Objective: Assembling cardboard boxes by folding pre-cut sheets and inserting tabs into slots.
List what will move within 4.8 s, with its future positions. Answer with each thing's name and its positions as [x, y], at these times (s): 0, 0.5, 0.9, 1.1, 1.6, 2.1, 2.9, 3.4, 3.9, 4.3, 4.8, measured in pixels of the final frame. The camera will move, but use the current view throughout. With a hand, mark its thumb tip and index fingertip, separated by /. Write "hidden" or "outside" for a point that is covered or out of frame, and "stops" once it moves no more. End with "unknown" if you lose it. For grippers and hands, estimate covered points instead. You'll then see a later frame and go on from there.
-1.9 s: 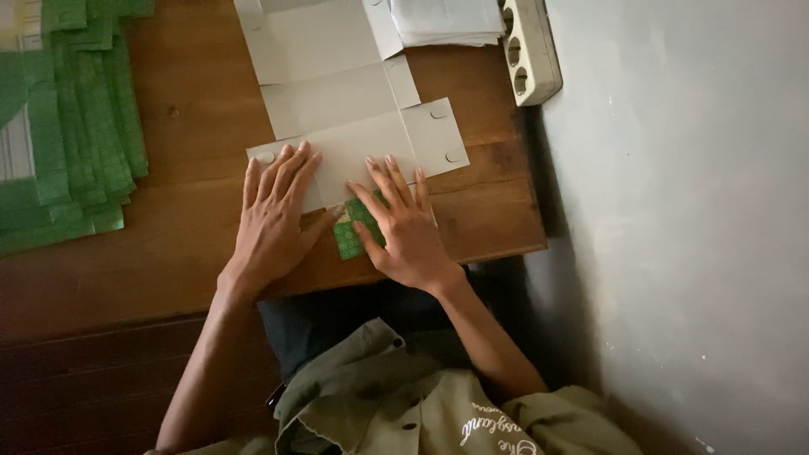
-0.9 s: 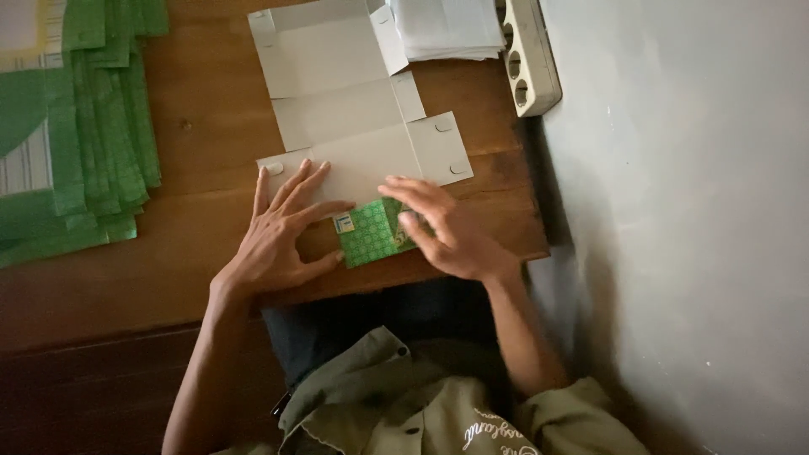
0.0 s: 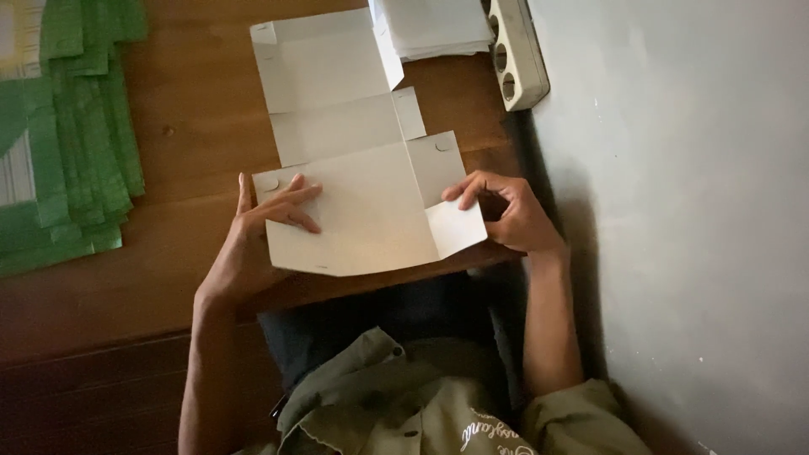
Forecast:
green patterned cardboard box blank with gray inside: [349, 149] [343, 154] [343, 155] [344, 151] [338, 155] [333, 158] stops
left hand: [324, 279]/[317, 242] [308, 225]/[288, 210] [302, 213]/[272, 198] [275, 225]/[253, 183] [369, 202]/[372, 153] [402, 219]/[402, 195] [395, 221]/[389, 206] stops
right hand: [458, 231]/[467, 215] [440, 197]/[455, 193] [429, 195]/[452, 185] [426, 198]/[439, 184] [410, 228]/[398, 177] [399, 221]/[388, 189] [397, 198]/[407, 166] [397, 193]/[405, 160] [405, 227]/[405, 187] [398, 202]/[406, 180] [398, 199]/[403, 173]

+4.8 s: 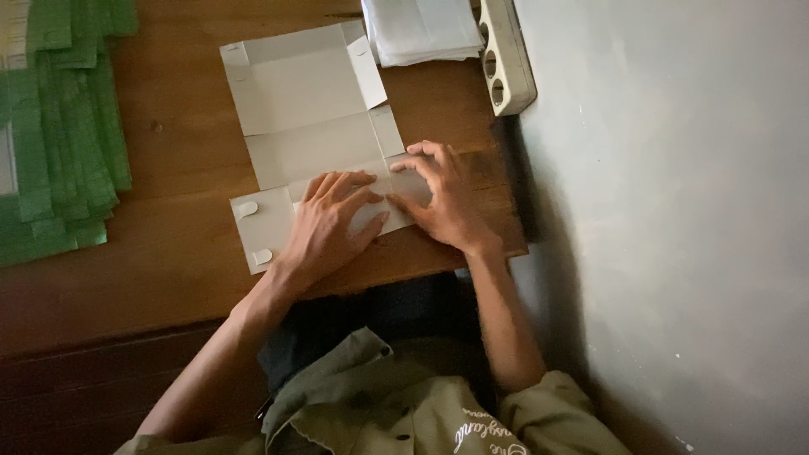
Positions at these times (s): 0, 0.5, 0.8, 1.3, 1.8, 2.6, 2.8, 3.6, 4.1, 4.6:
left hand: [381, 217]/[376, 203] [381, 216]/[376, 202] [378, 216]/[376, 201] [373, 219]/[377, 198] [368, 226]/[375, 188] [343, 250]/[317, 195] [334, 252]/[313, 196] [318, 241]/[306, 187] stops
right hand: [389, 198]/[394, 173] [387, 216]/[391, 185] [385, 202]/[391, 183] [387, 196]/[391, 182] [365, 210]/[391, 181] [357, 220]/[392, 184] [358, 220]/[391, 185] [358, 216]/[389, 182] stops

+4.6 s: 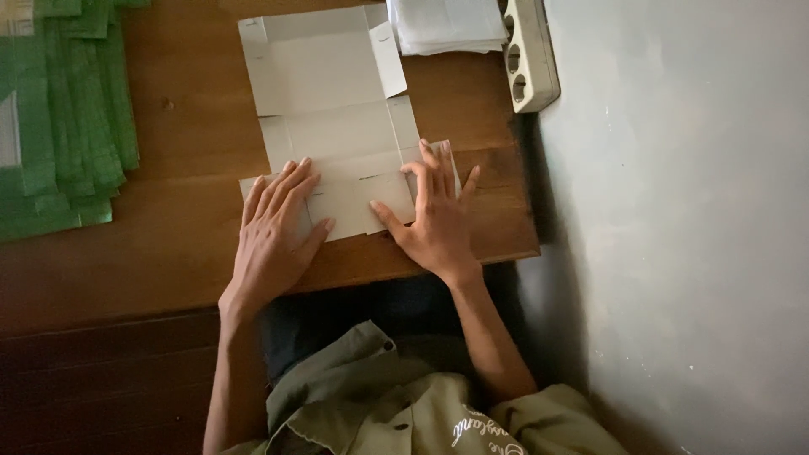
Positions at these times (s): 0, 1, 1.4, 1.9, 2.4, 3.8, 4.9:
green patterned cardboard box blank with gray inside: [340, 144] [341, 145] [340, 147] [342, 154] [349, 172] [298, 234] [367, 214]
left hand: [332, 227]/[319, 178] [329, 223]/[323, 183] [359, 250]/[327, 186] [346, 229]/[308, 193] [316, 271]/[313, 244] [357, 278]/[380, 288] [463, 311]/[474, 302]
right hand: [371, 205]/[402, 175] [371, 206]/[402, 176] [386, 200]/[406, 172] [415, 210]/[429, 173] [384, 259]/[424, 191] [342, 248]/[338, 257] [497, 254]/[474, 270]

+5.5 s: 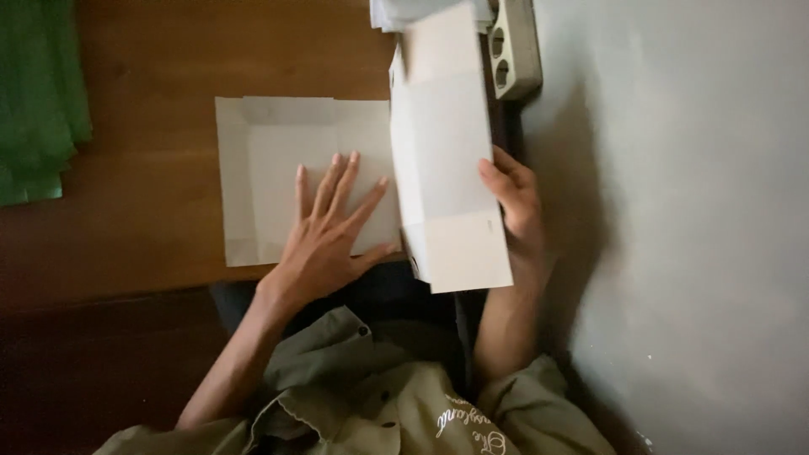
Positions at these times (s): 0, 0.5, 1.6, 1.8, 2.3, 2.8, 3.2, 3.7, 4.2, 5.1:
green patterned cardboard box blank with gray inside: [382, 181] [340, 174] [329, 172] stops
left hand: [394, 251]/[387, 184] [334, 224]/[344, 183] [376, 216]/[346, 147] [376, 217]/[347, 148] [378, 216]/[348, 148] [376, 215]/[346, 148] [374, 215]/[347, 148] [374, 215]/[346, 146] [335, 181]/[272, 129] [335, 205]/[253, 126]
right hand: [470, 163]/[452, 150] [394, 166]/[363, 161] [389, 184]/[412, 156] [391, 159]/[417, 127] [393, 123]/[422, 97] [388, 203]/[405, 157] [392, 209]/[404, 169] [391, 128]/[407, 101] [393, 165]/[405, 125] [392, 144]/[408, 114]

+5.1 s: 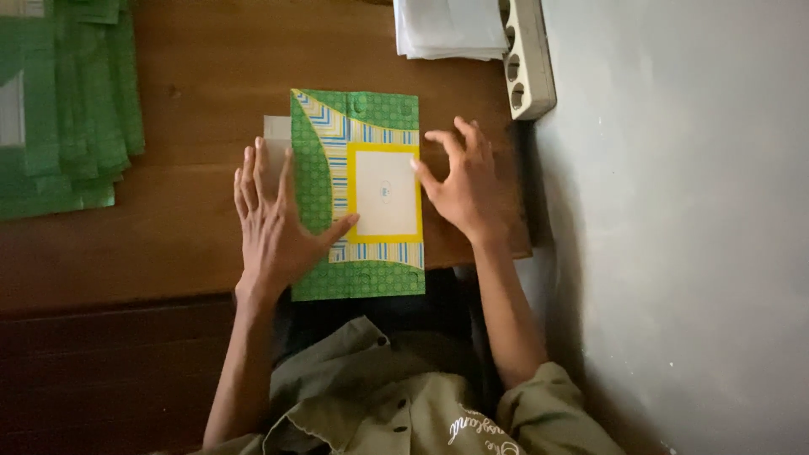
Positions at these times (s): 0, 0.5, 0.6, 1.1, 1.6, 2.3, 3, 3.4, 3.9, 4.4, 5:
green patterned cardboard box blank with gray inside: [354, 195] [355, 196] [357, 195] [373, 194] [410, 205] [401, 188] [441, 187] stops
left hand: [362, 222]/[289, 149] [356, 219]/[293, 148] [357, 212]/[299, 144] [338, 181]/[347, 132] [394, 251]/[385, 203] [288, 247]/[269, 175] [375, 197]/[375, 155] [361, 155]/[363, 107] [380, 228]/[384, 117] [385, 238]/[393, 121] [369, 153]/[344, 77]
right hand: [414, 166]/[429, 138] [397, 210]/[416, 167] [399, 209]/[419, 168] [415, 208]/[415, 178] [588, 236]/[565, 195] [378, 217]/[387, 175] [414, 208]/[419, 170] stops

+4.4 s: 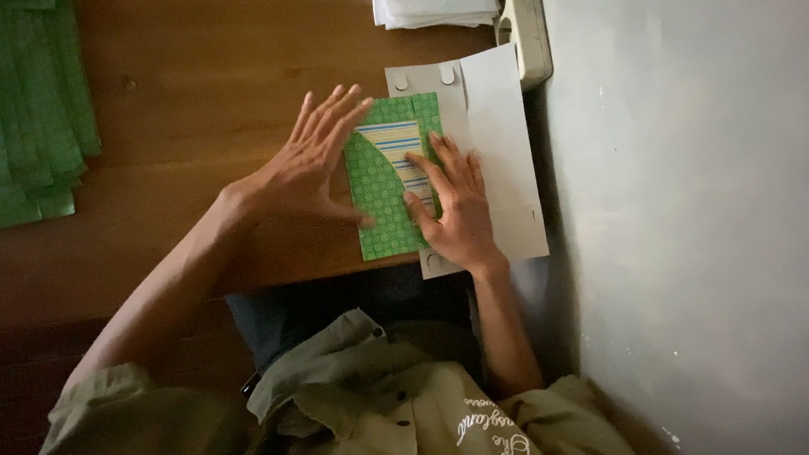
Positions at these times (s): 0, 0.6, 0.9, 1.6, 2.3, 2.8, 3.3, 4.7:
green patterned cardboard box blank with gray inside: [427, 172] [427, 172] [428, 173] [429, 174] [383, 184] [296, 151] [353, 182] [312, 189]
left hand: [371, 230]/[371, 102] [348, 138]/[315, 54] [367, 224]/[358, 92] [356, 169]/[357, 93] [304, 110]/[298, 89] outside outside [322, 157]/[351, 125]
right hand: [405, 194]/[408, 156] [407, 195]/[408, 157] [406, 196]/[408, 156] [417, 189]/[415, 161] [385, 201]/[390, 161] [417, 212]/[415, 124] [478, 170]/[477, 146] [401, 135]/[421, 106]

